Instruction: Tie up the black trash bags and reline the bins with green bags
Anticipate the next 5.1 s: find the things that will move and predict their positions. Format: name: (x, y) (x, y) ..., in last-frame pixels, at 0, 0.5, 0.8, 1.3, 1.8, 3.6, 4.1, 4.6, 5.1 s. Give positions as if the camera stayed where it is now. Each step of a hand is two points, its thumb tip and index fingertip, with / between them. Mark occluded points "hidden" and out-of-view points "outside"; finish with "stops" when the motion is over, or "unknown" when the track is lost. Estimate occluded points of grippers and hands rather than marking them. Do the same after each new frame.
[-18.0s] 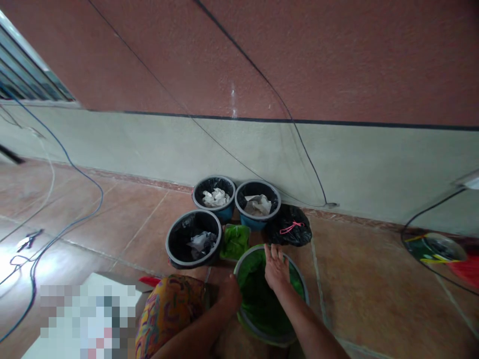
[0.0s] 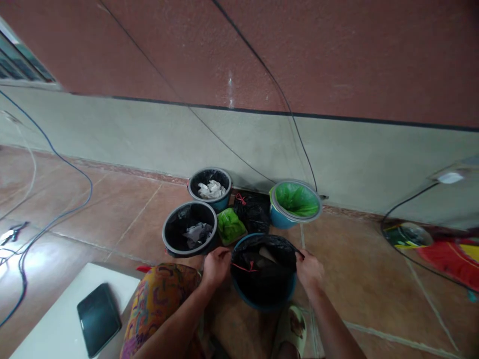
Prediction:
black drawstring bag with paper waste: (263, 263) (268, 270) (266, 278) (274, 293) (275, 294) (266, 281) (265, 278) stops
left hand: (230, 254)/(232, 256) (231, 270)/(226, 272) (233, 263)/(237, 264) (266, 262)/(275, 263) (281, 254)/(291, 246) (276, 274)/(278, 279) (277, 254)/(276, 266) (267, 241)/(269, 252) (270, 259)/(274, 262)
right hand: (299, 254)/(298, 254) (317, 273)/(309, 276) (305, 262)/(298, 258) (285, 257)/(276, 254) (265, 262)/(261, 253) (270, 248)/(274, 261) (277, 233)/(269, 236) (270, 260)/(276, 271) (290, 241)/(287, 250)

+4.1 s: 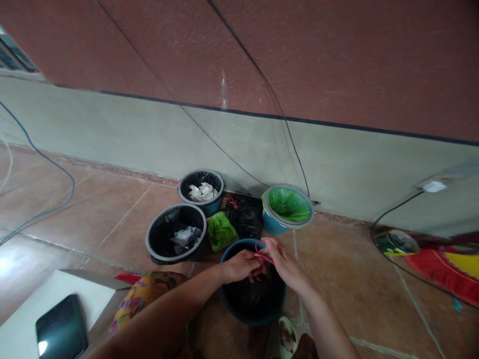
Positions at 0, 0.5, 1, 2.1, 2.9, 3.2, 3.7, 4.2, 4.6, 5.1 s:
left hand: (267, 262)/(265, 275) (257, 247)/(259, 259) (259, 267)/(264, 271) (264, 254)/(264, 260) (253, 262)/(253, 270) (247, 260)/(244, 266) (263, 280)/(263, 276) (264, 255)/(259, 261) (258, 257)/(253, 256) (253, 256)/(260, 260)
right hand: (267, 240)/(260, 242) (260, 269)/(266, 281) (281, 248)/(277, 257) (269, 249)/(266, 251) (275, 265)/(269, 267) (275, 267)/(271, 271) (258, 259)/(257, 263) (258, 251)/(253, 252) (259, 259)/(261, 271) (259, 255)/(250, 251)

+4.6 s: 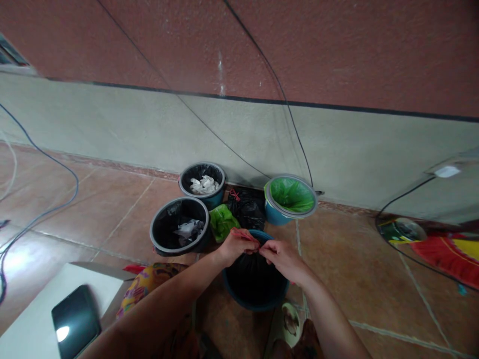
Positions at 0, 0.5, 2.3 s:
left hand: (260, 247)/(255, 246) (255, 246)/(262, 250) (249, 276)/(253, 255)
right hand: (261, 249)/(263, 260) (261, 245)/(252, 242) (260, 259)/(251, 259)

